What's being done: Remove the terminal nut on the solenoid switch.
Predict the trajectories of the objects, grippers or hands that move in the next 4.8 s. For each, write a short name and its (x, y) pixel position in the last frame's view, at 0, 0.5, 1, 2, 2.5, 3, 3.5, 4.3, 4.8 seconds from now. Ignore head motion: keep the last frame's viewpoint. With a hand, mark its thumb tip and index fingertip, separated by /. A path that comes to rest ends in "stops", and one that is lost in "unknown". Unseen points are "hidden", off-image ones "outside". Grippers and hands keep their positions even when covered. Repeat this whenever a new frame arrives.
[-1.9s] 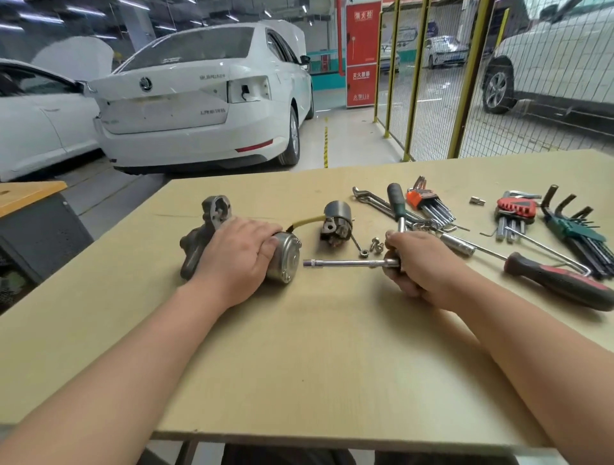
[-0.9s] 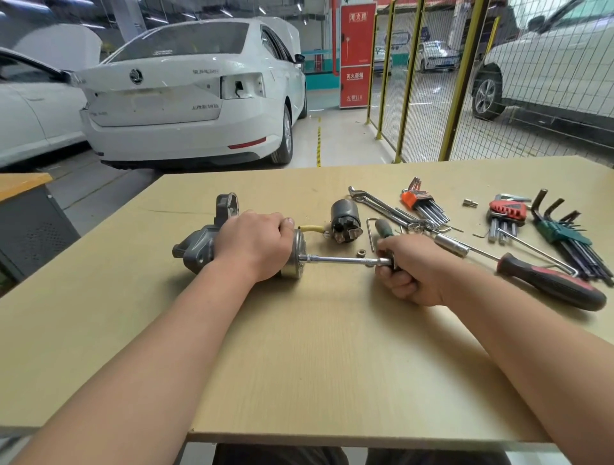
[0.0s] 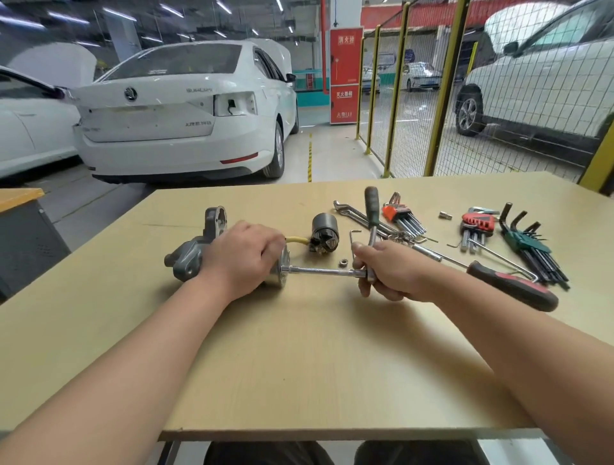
green-handled ratchet wrench with extension: (370, 268) (370, 263) (365, 254) (366, 252) (366, 258) (363, 262) (366, 248) (364, 260) (362, 255)
left hand: (280, 238)/(279, 241) (297, 270)/(291, 264) (299, 265)/(298, 262) (296, 259)/(295, 258) (295, 267)/(293, 259) (296, 267)/(295, 257) (295, 260)/(298, 254) (296, 264)/(295, 259) (297, 266)/(298, 256)
right hand: (354, 245)/(357, 270) (356, 270)/(349, 249) (356, 258)/(350, 251) (353, 260)/(349, 250) (350, 242)/(354, 276) (346, 257)/(348, 262) (350, 251)/(344, 243) (345, 235)/(346, 274) (341, 235)/(345, 263)

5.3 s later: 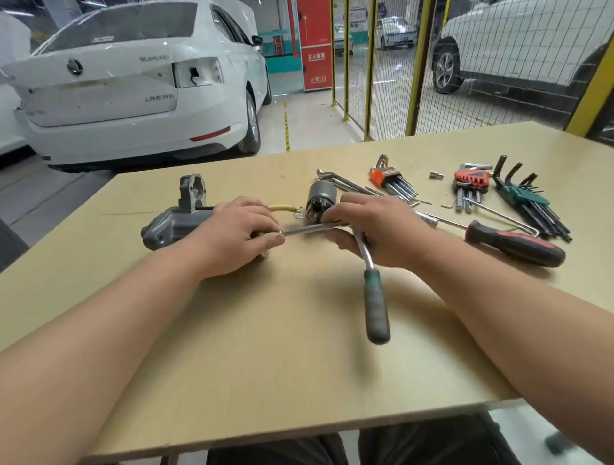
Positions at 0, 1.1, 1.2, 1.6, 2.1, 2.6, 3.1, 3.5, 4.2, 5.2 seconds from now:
left hand: (286, 236)/(287, 235) (286, 246)/(283, 238) (285, 242)/(285, 238) (285, 244)/(282, 233) (284, 239)/(282, 232) (281, 239)/(279, 239) (276, 229)/(281, 233) (277, 235)/(285, 234) (278, 239)/(280, 230) (285, 235)/(285, 222)
right hand: (328, 235)/(329, 227) (325, 216)/(329, 248) (324, 231)/(333, 236) (323, 223)/(331, 248) (326, 247)/(327, 234) (323, 230)/(329, 234) (327, 214)/(328, 255) (331, 239)/(331, 223) (328, 209)/(329, 250) (329, 233)/(335, 229)

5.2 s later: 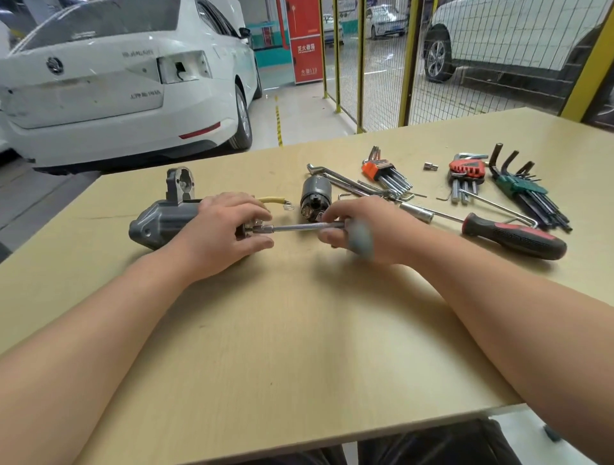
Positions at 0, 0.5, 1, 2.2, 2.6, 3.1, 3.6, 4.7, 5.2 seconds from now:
green-handled ratchet wrench with extension: (347, 225) (350, 228) (351, 211) (358, 202) (356, 198) (357, 197) (356, 201) stops
grey metal starter motor: (188, 223) (188, 224) (193, 225) (194, 223) (197, 221) (197, 220) (199, 218) stops
left hand: (274, 235)/(274, 222) (273, 240)/(267, 210) (273, 225)/(265, 207) (275, 210)/(281, 210) (280, 207)/(285, 201) (282, 214)/(285, 205) (281, 212)/(282, 207) (284, 221)/(275, 212) (287, 224)/(284, 212)
right hand: (320, 232)/(327, 227) (317, 233)/(328, 237) (343, 190)/(347, 199) (353, 212)/(349, 200) (348, 213)/(345, 197) (347, 208)/(345, 197) (348, 211)/(344, 198) (341, 194)/(350, 213) (346, 219)/(343, 210)

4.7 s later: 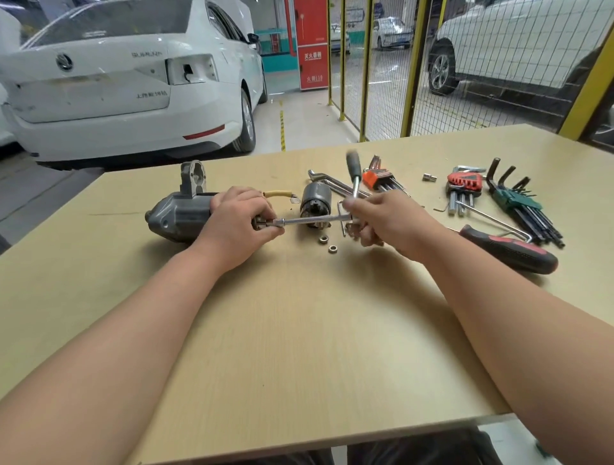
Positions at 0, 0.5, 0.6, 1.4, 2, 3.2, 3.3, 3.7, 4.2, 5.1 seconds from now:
green-handled ratchet wrench with extension: (352, 214) (355, 213) (355, 212) (354, 218) (350, 220) (358, 214) (359, 215) (355, 192) (357, 197) (356, 198)
left hand: (284, 225)/(275, 216) (286, 228)/(284, 216) (284, 223)/(283, 221) (286, 228)/(282, 224) (288, 233)/(275, 228) (291, 216)/(281, 201) (290, 211)/(288, 206) (286, 215)/(282, 212) (290, 214)/(284, 211) (290, 218)/(281, 215)
right hand: (340, 200)/(348, 220) (344, 226)/(341, 217) (343, 223)/(340, 213) (341, 228)/(338, 222) (340, 202)/(345, 232) (352, 197)/(354, 216) (352, 200)/(355, 218) (351, 191)/(347, 192) (347, 191)/(346, 192) (346, 193)/(346, 192)

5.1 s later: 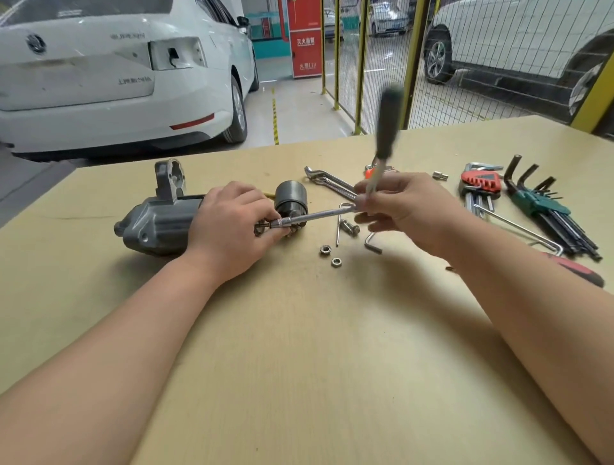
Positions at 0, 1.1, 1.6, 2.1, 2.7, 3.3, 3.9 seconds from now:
left hand: (287, 227)/(275, 222) (293, 231)/(283, 217) (296, 222)/(289, 215) (291, 224)/(284, 218) (288, 224)/(281, 214) (296, 227)/(292, 204) (286, 223)/(287, 221)
right hand: (351, 197)/(351, 196) (355, 203)/(356, 213) (358, 214)/(354, 198) (356, 211)/(355, 210) (358, 207)/(354, 201) (356, 191)/(358, 208) (358, 213)/(356, 205)

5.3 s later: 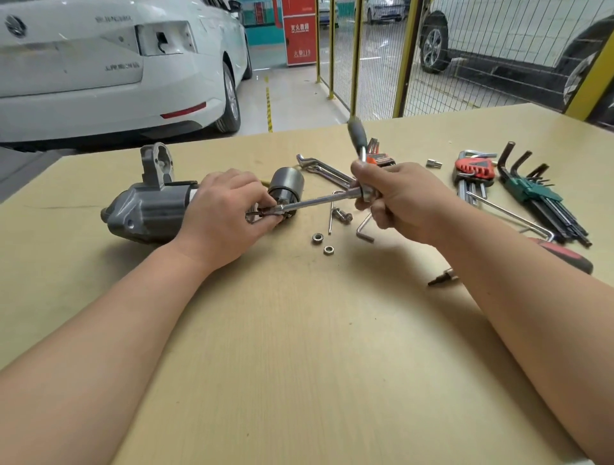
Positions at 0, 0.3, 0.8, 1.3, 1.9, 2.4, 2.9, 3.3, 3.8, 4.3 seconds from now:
green-handled ratchet wrench with extension: (366, 190) (357, 188) (356, 191) (360, 196) (369, 200) (370, 196) (386, 201) (387, 201) (369, 203) (363, 212)
grey metal starter motor: (173, 212) (174, 210) (174, 210) (173, 209) (174, 208) (173, 209) (179, 209) (170, 232) (184, 239) (190, 239)
left hand: (278, 216)/(269, 205) (280, 207)/(273, 202) (275, 209)/(265, 205) (270, 215)/(259, 209) (252, 213)/(254, 210) (259, 212)/(256, 215) (255, 232)/(249, 172) (275, 237)/(245, 167) (279, 241)/(259, 198) (248, 150)/(263, 204)
right hand: (349, 172)/(352, 195) (350, 194)/(348, 180) (346, 189)/(345, 183) (346, 178)/(348, 193) (355, 183)/(353, 193) (355, 177)/(355, 188) (366, 179)/(372, 197) (363, 172)/(371, 194) (360, 169)/(358, 189) (356, 186)/(354, 198)

